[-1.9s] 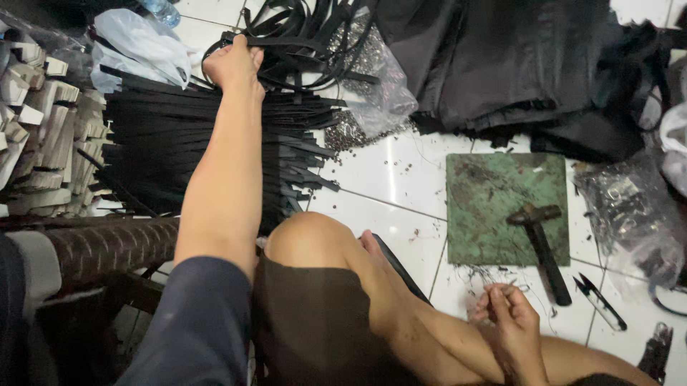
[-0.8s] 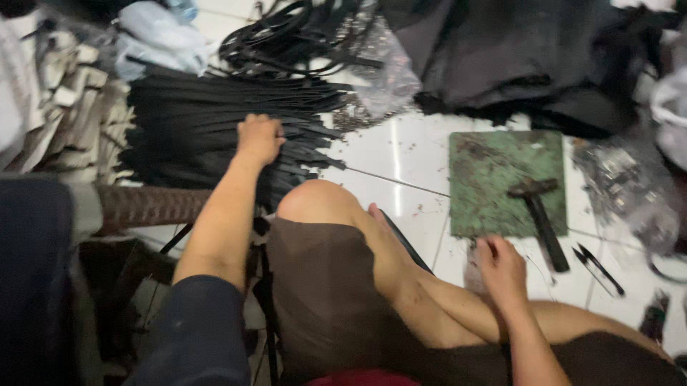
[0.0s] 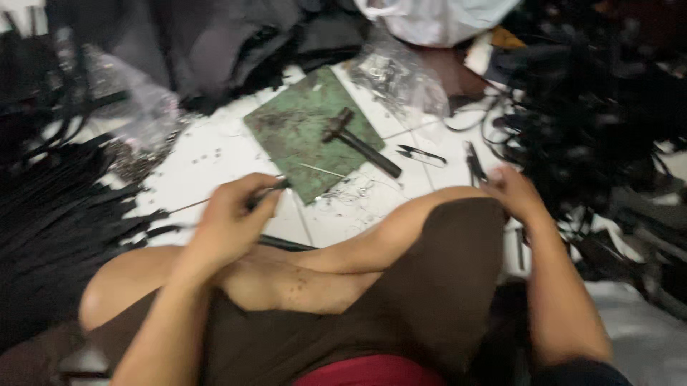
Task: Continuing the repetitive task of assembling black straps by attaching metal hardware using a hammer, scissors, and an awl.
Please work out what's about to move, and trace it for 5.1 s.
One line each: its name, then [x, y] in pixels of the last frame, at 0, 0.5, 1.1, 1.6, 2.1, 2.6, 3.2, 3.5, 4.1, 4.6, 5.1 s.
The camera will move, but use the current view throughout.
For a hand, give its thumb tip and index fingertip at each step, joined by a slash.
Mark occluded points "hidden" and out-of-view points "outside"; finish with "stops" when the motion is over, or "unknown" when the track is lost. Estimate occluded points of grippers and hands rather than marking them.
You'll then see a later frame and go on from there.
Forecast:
orange-handled scissors: [478, 172] [511, 182] [372, 210] [379, 210] [378, 219] [373, 235] [501, 149] [490, 173] [491, 181] stops
black strap: [263, 193] [294, 182] [302, 191] [302, 191] [309, 200] [312, 201] [304, 194] [293, 189] [304, 212] [217, 161] [213, 161]
left hand: [276, 196]/[284, 187] [291, 187]/[302, 186] [297, 206]/[309, 193] [298, 205]/[310, 196] [302, 214]/[315, 199] [303, 213]/[316, 204] [296, 202]/[312, 194] [290, 195]/[304, 189] [294, 183]/[306, 159] [198, 160]/[220, 156] [282, 158]/[292, 141]
right hand: [481, 187]/[493, 180] [514, 199]/[523, 172] [382, 230]/[380, 198] [389, 228]/[381, 199] [385, 245]/[379, 210] [372, 261]/[365, 230] [500, 164]/[503, 155] [492, 187]/[498, 168] [312, 233]/[300, 244] [434, 108]/[433, 101] [411, 100]/[408, 97]

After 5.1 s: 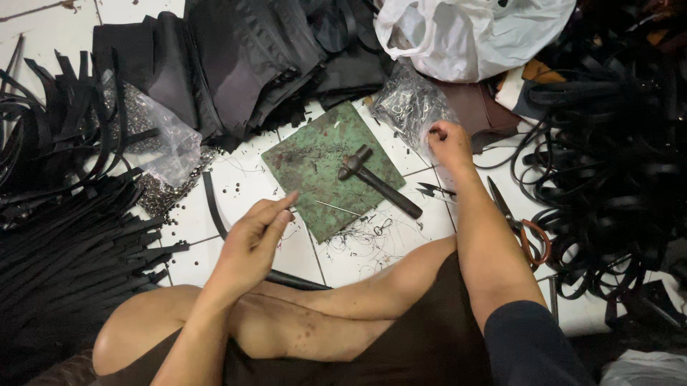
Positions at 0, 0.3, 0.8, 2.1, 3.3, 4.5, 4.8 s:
black strap: [218, 218] [229, 218] [225, 250] [230, 251] [231, 256] stops
metal snap hook: hidden hidden [374, 188] [331, 220] [325, 232] [332, 228] [327, 226]
left hand: [286, 214]/[298, 195] [300, 219]/[302, 205] [306, 225]/[313, 220] [316, 229]/[323, 227] [317, 233]/[319, 236] [320, 238]/[324, 230] [313, 235]/[317, 230]
right hand: [432, 134]/[429, 131] [439, 135]/[440, 135] [370, 188]/[379, 175] [332, 210]/[336, 207] [325, 228]/[329, 229] [333, 221]/[334, 222] [419, 200]/[420, 183]

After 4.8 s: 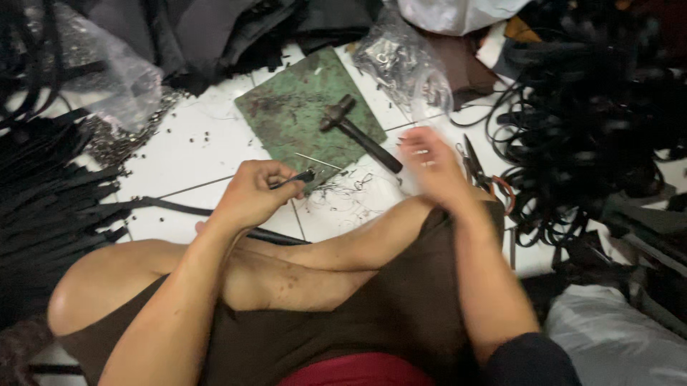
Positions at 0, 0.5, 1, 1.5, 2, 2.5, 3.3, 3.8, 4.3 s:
black thread snips: [415, 149] [416, 144] [401, 163] [347, 210] [348, 201] [429, 137] [430, 146] stops
black strap: [209, 212] [201, 221] [181, 233] [178, 237] [175, 238] [195, 230] [211, 227] [213, 226] [242, 189]
metal snap hook: [316, 177] [327, 186] [334, 192] [334, 199] [329, 201] [331, 184] [335, 187] [330, 190] [348, 166]
left hand: [301, 186]/[304, 181] [310, 196]/[313, 190] [308, 209]/[313, 204] [305, 215]/[314, 210] [304, 216]/[313, 210] [309, 198]/[316, 191] [318, 204]/[321, 200] [317, 204]/[319, 201] [139, 211]/[136, 226]
right hand: [405, 155]/[406, 138] [431, 160]/[429, 144] [412, 177]/[392, 154] [354, 215]/[343, 193] [352, 205]/[342, 193] [432, 139]/[433, 130] [325, 197]/[328, 190] [325, 192]/[323, 189] [338, 166]/[343, 174]

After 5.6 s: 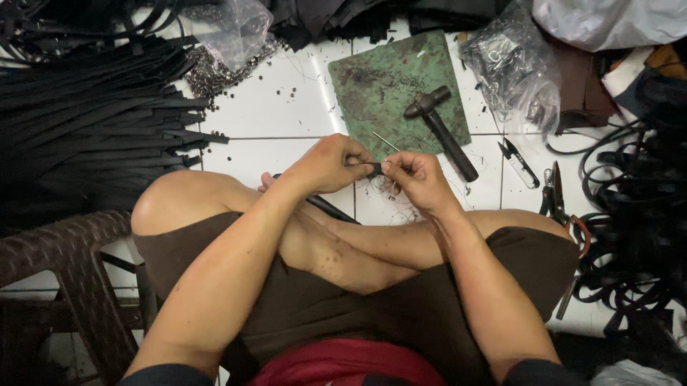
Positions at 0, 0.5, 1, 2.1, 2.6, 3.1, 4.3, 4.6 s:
thin metal awl punch: [386, 143] [386, 143] [386, 143] [386, 143] [386, 143] [386, 143] [386, 143] [397, 131]
black strap: [370, 168] [305, 163] [304, 162] [307, 162] stops
metal snap hook: [389, 168] [381, 153] [378, 152] [374, 150] [377, 152] [381, 151] [387, 153] [387, 152]
left hand: [370, 171]/[373, 165] [361, 152]/[358, 155] [357, 148]/[357, 151] [360, 157]/[362, 155] [365, 157]/[365, 156] stops
right hand: [383, 167]/[383, 169] [382, 153]/[378, 155] [378, 163]/[373, 145] [369, 156]/[371, 153] [372, 157]/[372, 153] [379, 157]/[376, 150] [408, 154]/[410, 143] [420, 152]/[425, 148]

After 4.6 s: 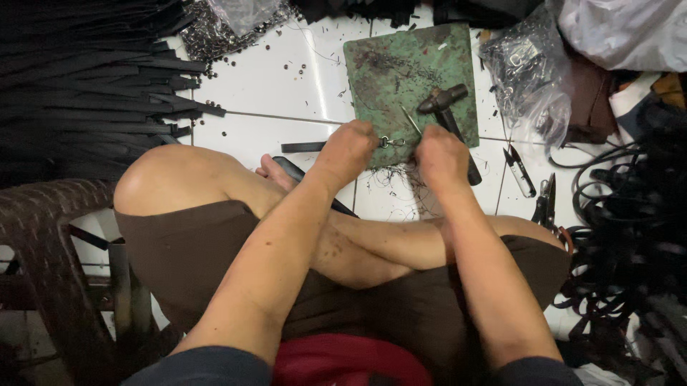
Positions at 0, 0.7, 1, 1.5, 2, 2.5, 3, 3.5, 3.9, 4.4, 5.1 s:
hammer with dark handle: [451, 122] [451, 122] [451, 122] [451, 122] [451, 122] [451, 122] [438, 138] [442, 158] [450, 119] [456, 136] [456, 136]
thin metal awl punch: [412, 121] [406, 134] [401, 132] [400, 133] [389, 136] [384, 135] [384, 139] [383, 139] [378, 139] [384, 166] [442, 245]
black strap: [311, 147] [311, 146] [311, 145] [310, 145] [309, 146] [310, 145] [311, 145] [312, 146] [310, 146] [307, 135] [352, 215]
metal snap hook: [393, 142] [388, 140] [387, 140] [389, 140] [392, 140] [395, 139] [395, 140] [396, 141] [392, 140] [392, 137] [465, 234]
left hand: [371, 145]/[369, 149] [372, 141]/[368, 150] [371, 142]/[367, 150] [369, 142]/[370, 146] [372, 144]/[380, 128] [386, 136]/[392, 132] [380, 141]/[384, 142] [378, 143]/[384, 143] [374, 143]/[378, 132] [379, 141]/[377, 135] [431, 276]/[434, 254]
right hand: [427, 145]/[432, 142] [403, 132]/[397, 133] [398, 130]/[392, 134] [395, 130]/[389, 133] [377, 137]/[375, 139] [419, 124]/[435, 105] [431, 144]/[436, 148] [434, 160]/[436, 160] [447, 123]/[454, 131] [427, 141]/[430, 139] [422, 222]/[414, 214]

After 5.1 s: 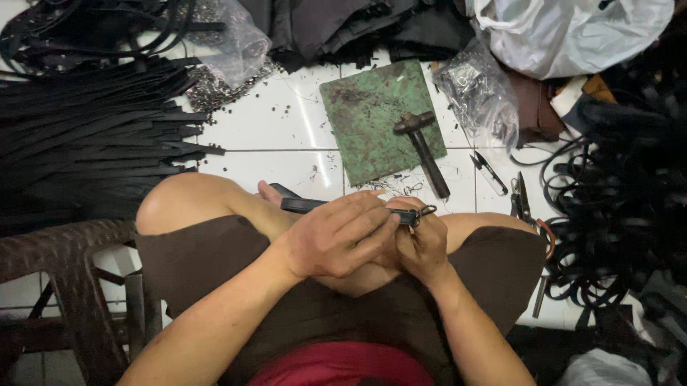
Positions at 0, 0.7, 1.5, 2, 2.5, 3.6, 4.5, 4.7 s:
black thread snips: [489, 173] [489, 173] [489, 173] [489, 173] [492, 173] [417, 209] [406, 208] [422, 209]
thin metal awl punch: [412, 227] [397, 195] [383, 181] [389, 161] [381, 162] stops
black strap: [333, 208] [116, 105] hidden hidden hidden hidden hidden hidden
metal snap hook: [425, 211] [58, 45] hidden hidden hidden hidden hidden hidden
left hand: [394, 237]/[396, 222] [68, 54]/[72, 52] [145, 109]/[148, 111] [155, 122]/[147, 116] [158, 120]/[162, 110] [363, 184]/[373, 180] [373, 190]/[381, 190] [373, 184]/[381, 190]
right hand: [396, 213]/[388, 208] [392, 197]/[390, 205] [383, 195]/[383, 200] [386, 169]/[388, 160] [494, 192]/[500, 181] [423, 226]/[414, 184] [395, 209]/[398, 186] [414, 209]/[413, 192]

